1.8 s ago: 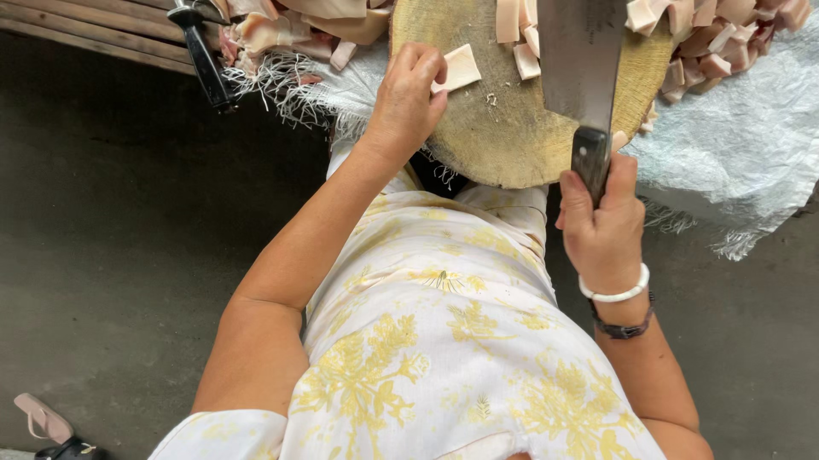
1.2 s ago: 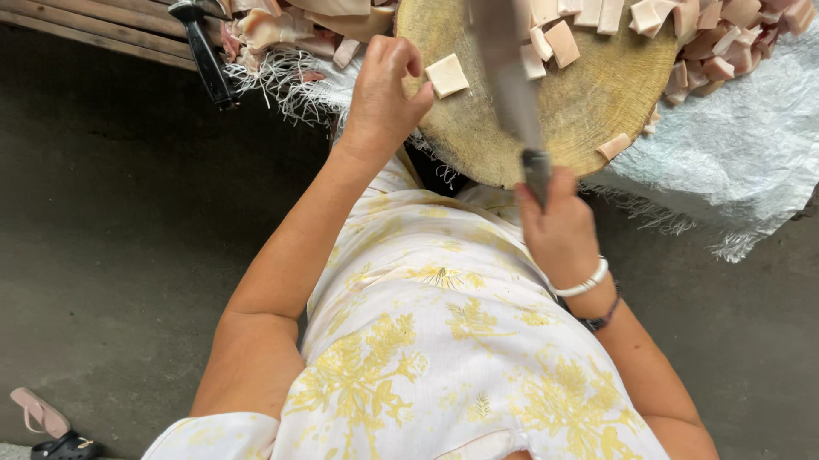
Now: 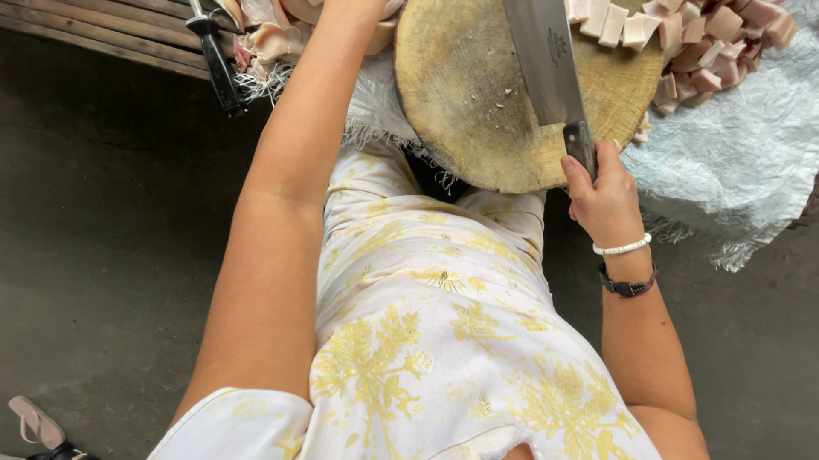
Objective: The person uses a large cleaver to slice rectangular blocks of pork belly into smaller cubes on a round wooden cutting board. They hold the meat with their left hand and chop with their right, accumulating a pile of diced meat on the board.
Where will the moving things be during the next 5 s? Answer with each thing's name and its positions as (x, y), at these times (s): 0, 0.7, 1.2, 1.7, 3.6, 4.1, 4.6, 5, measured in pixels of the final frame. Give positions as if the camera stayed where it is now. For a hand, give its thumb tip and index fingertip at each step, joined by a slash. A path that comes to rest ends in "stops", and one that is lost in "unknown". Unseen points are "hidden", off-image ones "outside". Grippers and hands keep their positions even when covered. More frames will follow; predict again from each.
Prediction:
large cleaver with black handle: (550, 66) (549, 75) (520, 90) (506, 93) (470, 94) (547, 77) stops
long pork belly strip: hidden hidden hidden hidden hidden hidden (526, 18) (467, 55)
right hand: (562, 162)/(575, 162) (555, 167)/(566, 159) (543, 184)/(567, 169) (529, 183)/(559, 170) (511, 198)/(524, 190) (556, 171)/(570, 167) (545, 177)/(563, 163) (545, 175)/(560, 155)

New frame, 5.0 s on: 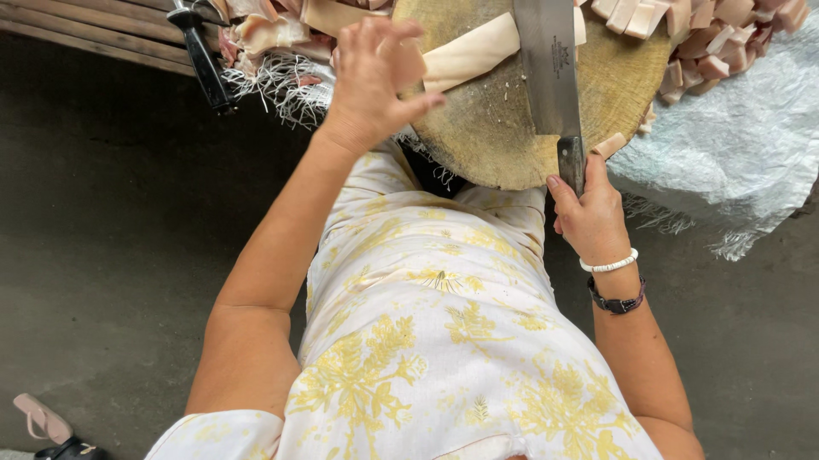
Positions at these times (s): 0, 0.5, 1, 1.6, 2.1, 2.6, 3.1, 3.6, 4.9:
large cleaver with black handle: (552, 77) (550, 80) (569, 71) (540, 80) (576, 92) (570, 87) (547, 81) (534, 105) (486, 91)
long pork belly strip: (468, 54) (472, 43) (443, 66) (452, 66) (442, 97) (441, 98) (452, 95) (444, 101) (429, 87)
left hand: (430, 98)/(419, 34) (446, 59)/(447, 46) (411, 83)/(401, 68) (421, 77)/(417, 63) (407, 119)/(402, 107) (419, 111)/(412, 98) (426, 103)/(419, 93) (421, 115)/(409, 105) (418, 91)/(402, 79)
right hand: (550, 178)/(565, 157) (550, 181)/(566, 162) (557, 177)/(579, 159) (559, 189)/(578, 171) (543, 202)/(573, 186) (549, 201)/(574, 187) (550, 189)/(571, 171) (525, 206)/(552, 196) (515, 178)/(525, 176)

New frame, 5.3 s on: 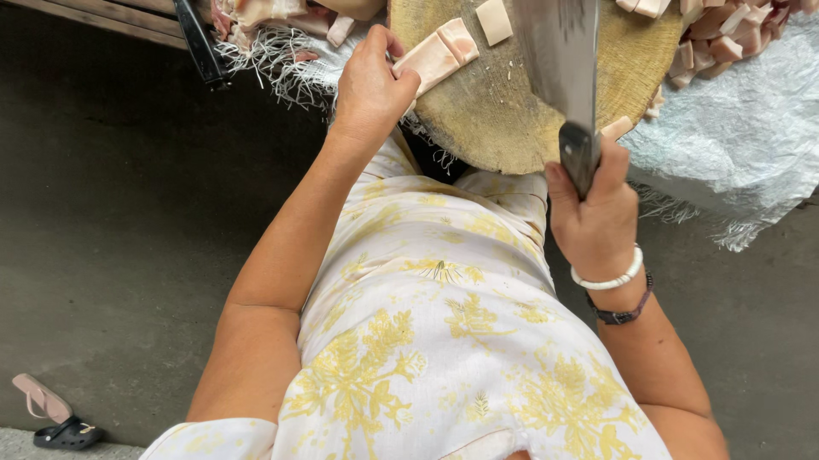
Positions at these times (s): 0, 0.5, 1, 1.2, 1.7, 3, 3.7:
large cleaver with black handle: (563, 61) (530, 61) (475, 76) (514, 67) (465, 90) (554, 84) (482, 96)
long pork belly strip: (430, 60) (438, 59) (413, 71) (398, 68) (393, 97) hidden (390, 77)
left hand: (406, 72)/(395, 52) (421, 58)/(412, 46) (407, 97)/(393, 64) (398, 84)/(384, 58) (392, 85)/(378, 67) unknown
right hand: (550, 168)/(583, 150) (545, 169)/(560, 156) (516, 188)/(539, 177) (538, 176)/(552, 174) (513, 198)/(531, 180) (557, 200)/(567, 195) (515, 207)/(533, 199)

